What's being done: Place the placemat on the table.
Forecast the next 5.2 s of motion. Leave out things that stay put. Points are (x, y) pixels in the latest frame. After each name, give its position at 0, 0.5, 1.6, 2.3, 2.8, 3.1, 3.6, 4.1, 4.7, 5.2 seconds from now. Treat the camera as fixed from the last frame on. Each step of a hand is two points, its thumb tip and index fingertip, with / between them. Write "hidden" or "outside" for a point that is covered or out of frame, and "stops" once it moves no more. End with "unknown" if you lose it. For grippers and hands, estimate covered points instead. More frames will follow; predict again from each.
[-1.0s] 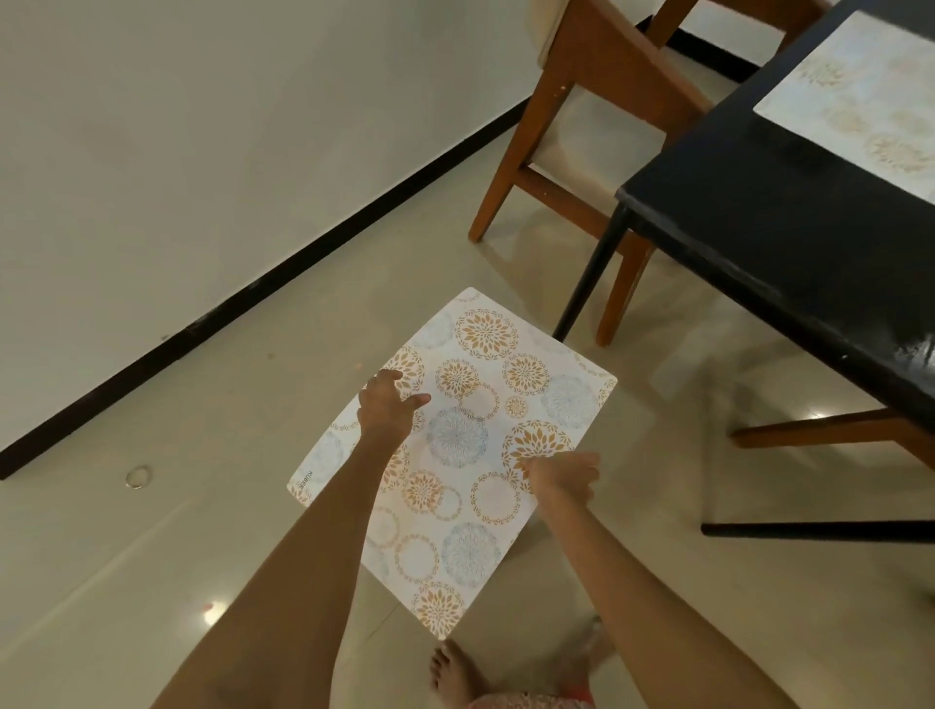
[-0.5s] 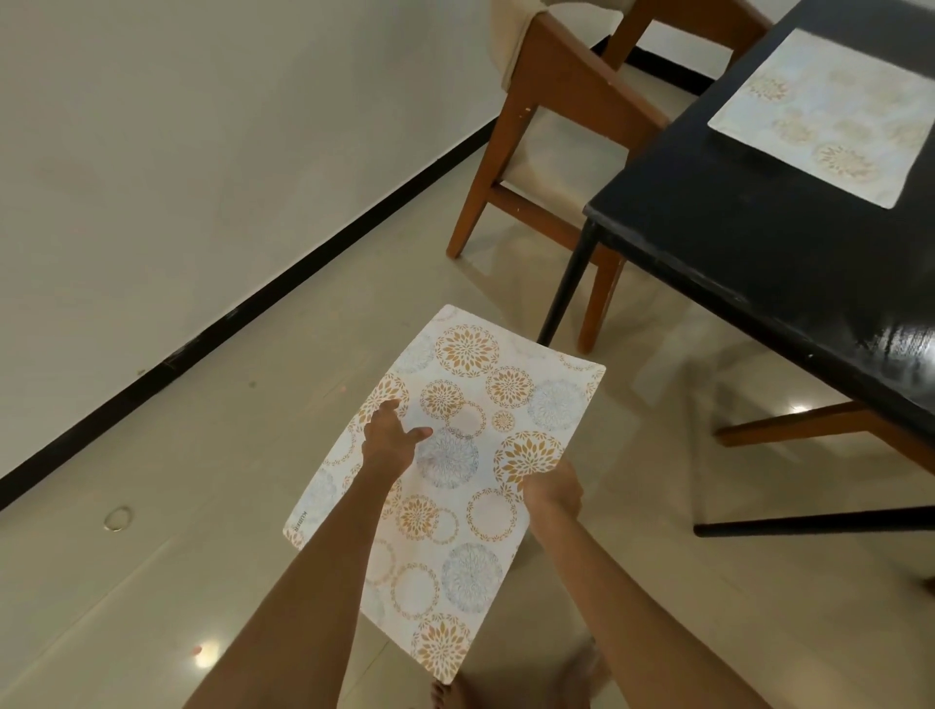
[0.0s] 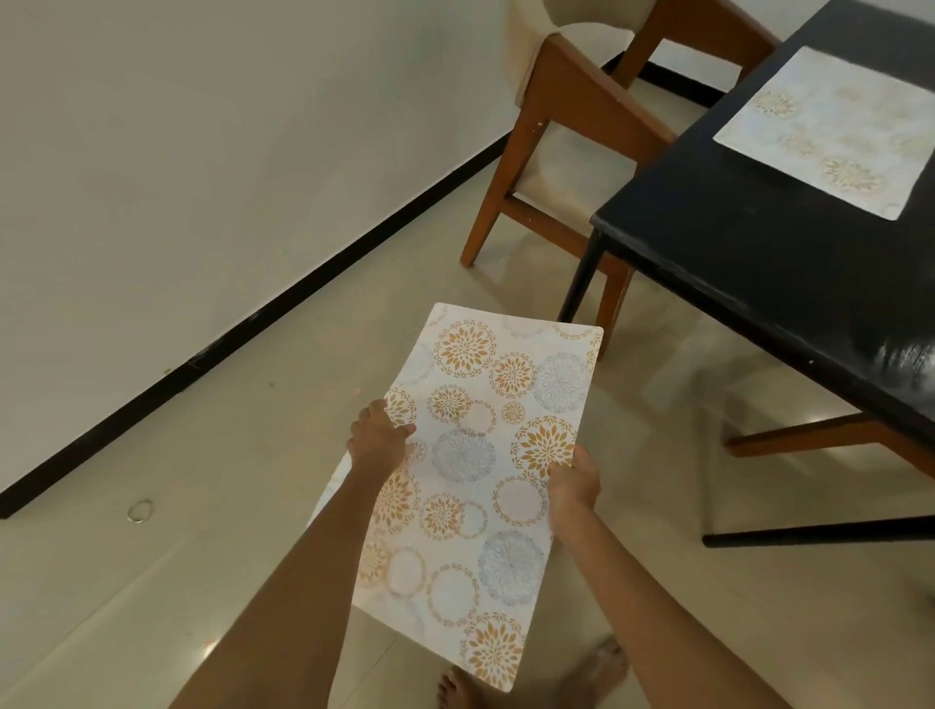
white placemat with orange and gray floral circles: (462, 458) (505, 411) (909, 225) outside outside outside outside stops
left hand: (410, 423)/(381, 401) (403, 394)/(383, 370) (766, 201)/(779, 177) outside outside outside outside/(934, 155) (932, 169)/(932, 157) stops
right hand: (560, 475)/(547, 447) (610, 414)/(607, 389) outside outside outside outside outside outside outside outside

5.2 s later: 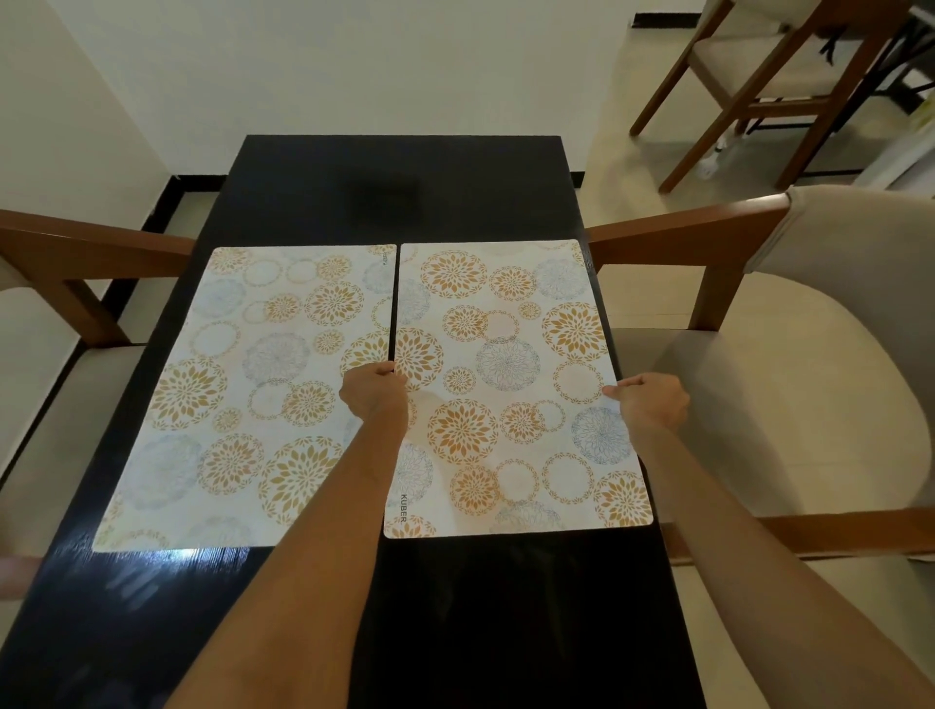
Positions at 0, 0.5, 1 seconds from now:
left hand: (400, 381)/(393, 369) (396, 378)/(392, 366) (434, 385)/(430, 370)
right hand: (613, 385)/(616, 387) (610, 383)/(615, 387) (568, 399)/(570, 387)

